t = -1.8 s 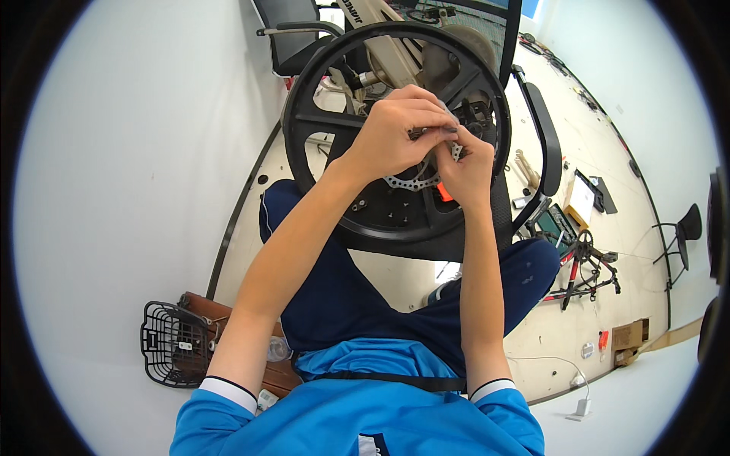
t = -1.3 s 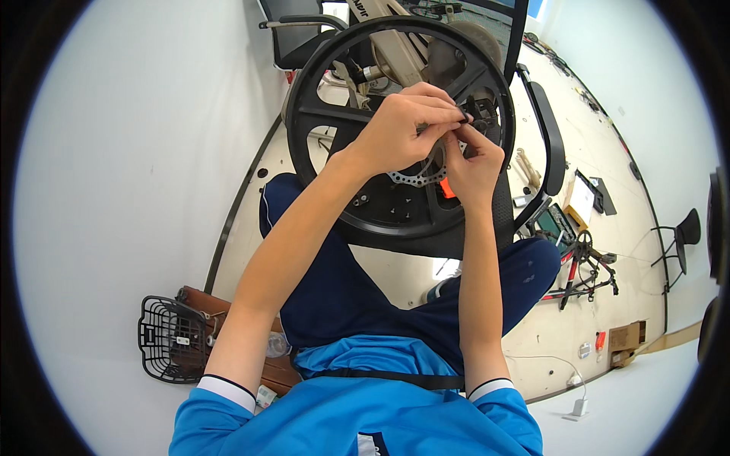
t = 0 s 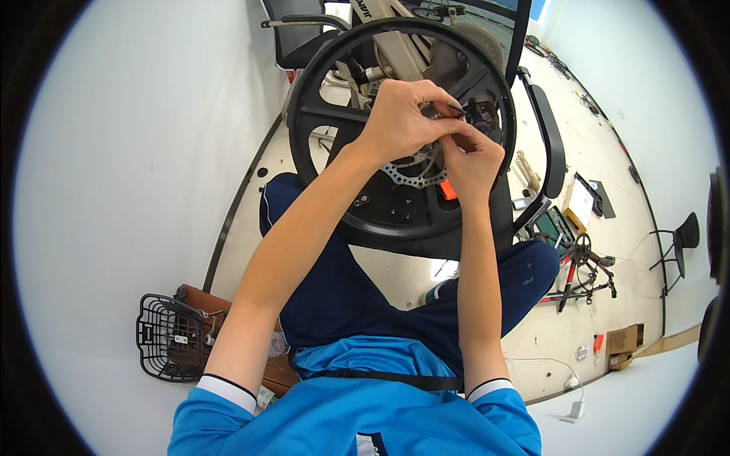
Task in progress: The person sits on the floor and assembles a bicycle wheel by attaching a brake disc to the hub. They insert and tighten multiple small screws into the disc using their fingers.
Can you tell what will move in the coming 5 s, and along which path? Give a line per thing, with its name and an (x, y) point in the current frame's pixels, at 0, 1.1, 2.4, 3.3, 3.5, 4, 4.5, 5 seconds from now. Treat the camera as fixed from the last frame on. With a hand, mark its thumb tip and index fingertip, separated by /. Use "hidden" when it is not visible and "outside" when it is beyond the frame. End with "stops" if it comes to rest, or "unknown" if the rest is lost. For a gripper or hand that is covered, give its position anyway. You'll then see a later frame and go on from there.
black hex key: (456, 109) (336, 198) (440, 153) (439, 129) (450, 137) (438, 120) (442, 103) (449, 113)
left hand: (459, 127)/(455, 108) (357, 200)/(351, 191) (427, 153)/(441, 144) (430, 136)/(439, 122) (441, 139)/(450, 127) (428, 125)/(435, 104) (425, 116)/(427, 100) (434, 128)/(443, 113)
right hand: (442, 130)/(446, 119) (390, 208)/(383, 198) (426, 146)/(426, 129) (430, 137)/(434, 125) (428, 141)/(433, 127) (421, 135)/(425, 128) (423, 128)/(429, 120) (428, 132)/(431, 123)

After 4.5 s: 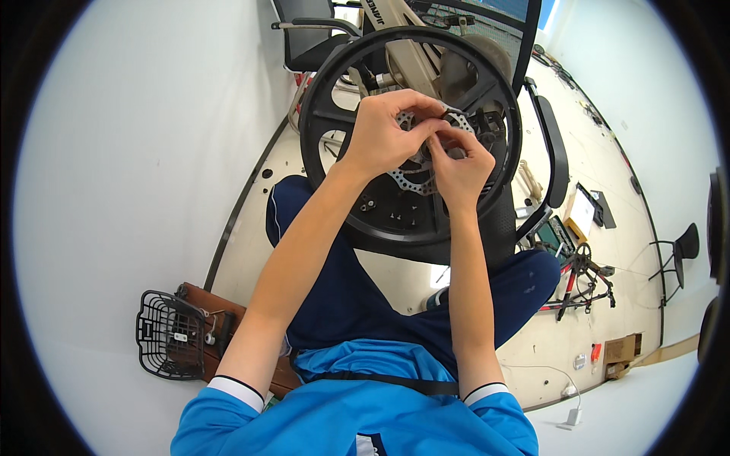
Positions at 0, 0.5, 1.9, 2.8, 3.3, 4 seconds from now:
silver brake disc: (430, 149) (430, 149) (430, 149) (430, 149) (437, 148) (476, 135)
black hex key: (452, 113) (458, 123) (454, 130) (394, 230) (447, 210) (545, 173)
left hand: (435, 124)/(438, 109) (444, 136)/(453, 123) (439, 131)/(450, 120) (395, 236)/(394, 229) (385, 150)/(385, 154) (386, 105)/(403, 79)
right hand: (432, 136)/(439, 129) (437, 140)/(440, 131) (426, 139)/(435, 132) (408, 241)/(400, 230) (460, 149)/(461, 154) (509, 139)/(498, 131)

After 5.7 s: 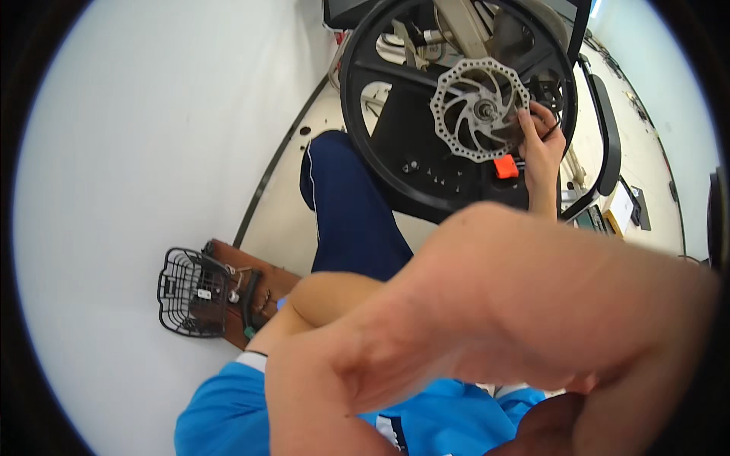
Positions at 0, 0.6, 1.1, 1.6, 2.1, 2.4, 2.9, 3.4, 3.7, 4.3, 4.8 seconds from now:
black hex key: (551, 130) (540, 124) (543, 128) (543, 124) (543, 124) hidden hidden hidden (527, 132) stops
small screw: (430, 171) (430, 171) (430, 171) (430, 171) (430, 171) (430, 171) (450, 154) (471, 135) (485, 124) stops
left hand: outside outside (397, 105)/(398, 107) (446, 100)/(438, 85) (445, 100)/(438, 88) (445, 101)/(437, 93) (446, 100)/(436, 94) (449, 100)/(439, 94) (447, 99)/(437, 93) (447, 100)/(438, 95) (448, 103)/(433, 91)
right hand: (522, 111)/(522, 104) (511, 104)/(511, 98) (517, 108)/(518, 102) (514, 104)/(514, 99) (513, 104)/(514, 97) (526, 121)/(526, 118) (426, 174)/(428, 174) (484, 176)/(485, 174) (489, 127)/(488, 126) stops

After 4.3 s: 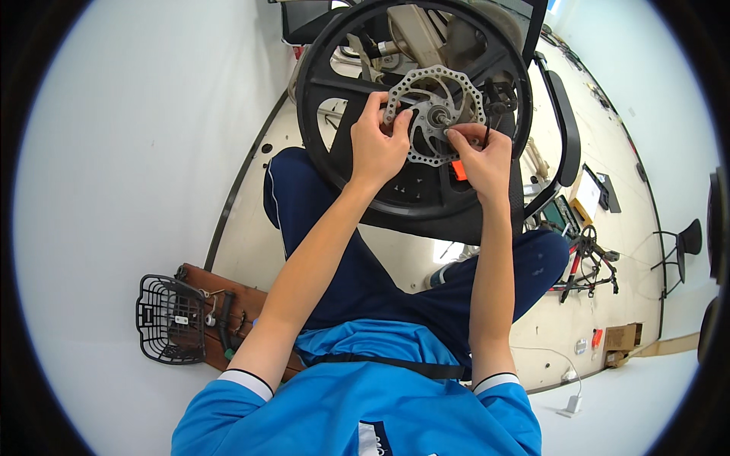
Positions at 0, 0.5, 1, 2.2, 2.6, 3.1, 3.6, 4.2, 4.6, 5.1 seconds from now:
black hex key: (487, 135) (484, 136) (485, 135) (487, 146) (469, 137) (472, 146) (481, 154) (484, 153) (487, 146) (484, 146)
left hand: (408, 111)/(399, 106) (409, 114)/(395, 103) (438, 139)/(442, 130) (444, 137)/(446, 129) (441, 139)/(437, 136) (439, 137)/(438, 132) (447, 139)/(446, 132) stops

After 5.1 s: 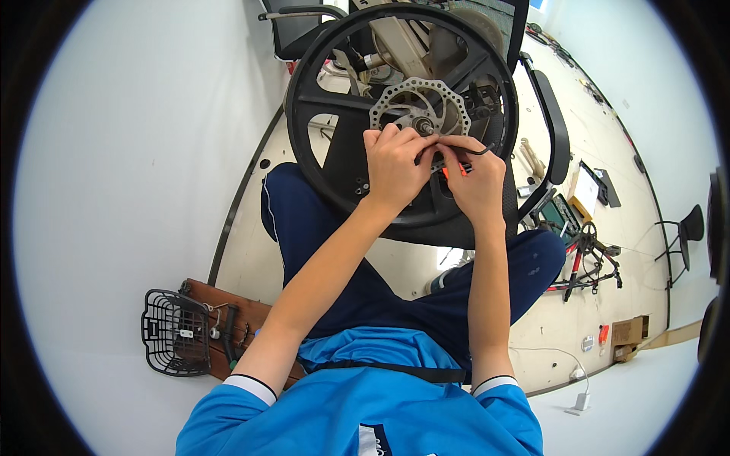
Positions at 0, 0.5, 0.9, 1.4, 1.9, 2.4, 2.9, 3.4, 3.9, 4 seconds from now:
left hand: (433, 148)/(434, 139) (428, 149)/(430, 139) (390, 115)/(377, 111) (402, 103)/(398, 111) (399, 103)/(397, 113) (408, 96)/(402, 101) (410, 95)/(403, 94) stops

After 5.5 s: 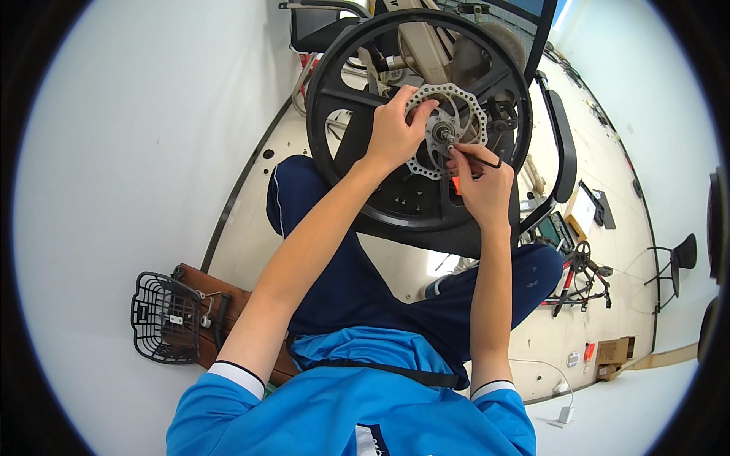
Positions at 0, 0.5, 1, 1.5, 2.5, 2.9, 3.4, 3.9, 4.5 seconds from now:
left hand: (433, 103)/(426, 100) (430, 103)/(422, 101) (434, 102)/(423, 100) (433, 101)/(420, 101) (465, 170)/(470, 147) (470, 163)/(477, 155) (463, 165)/(474, 153) (411, 126)/(389, 102) (415, 124)/(405, 112)

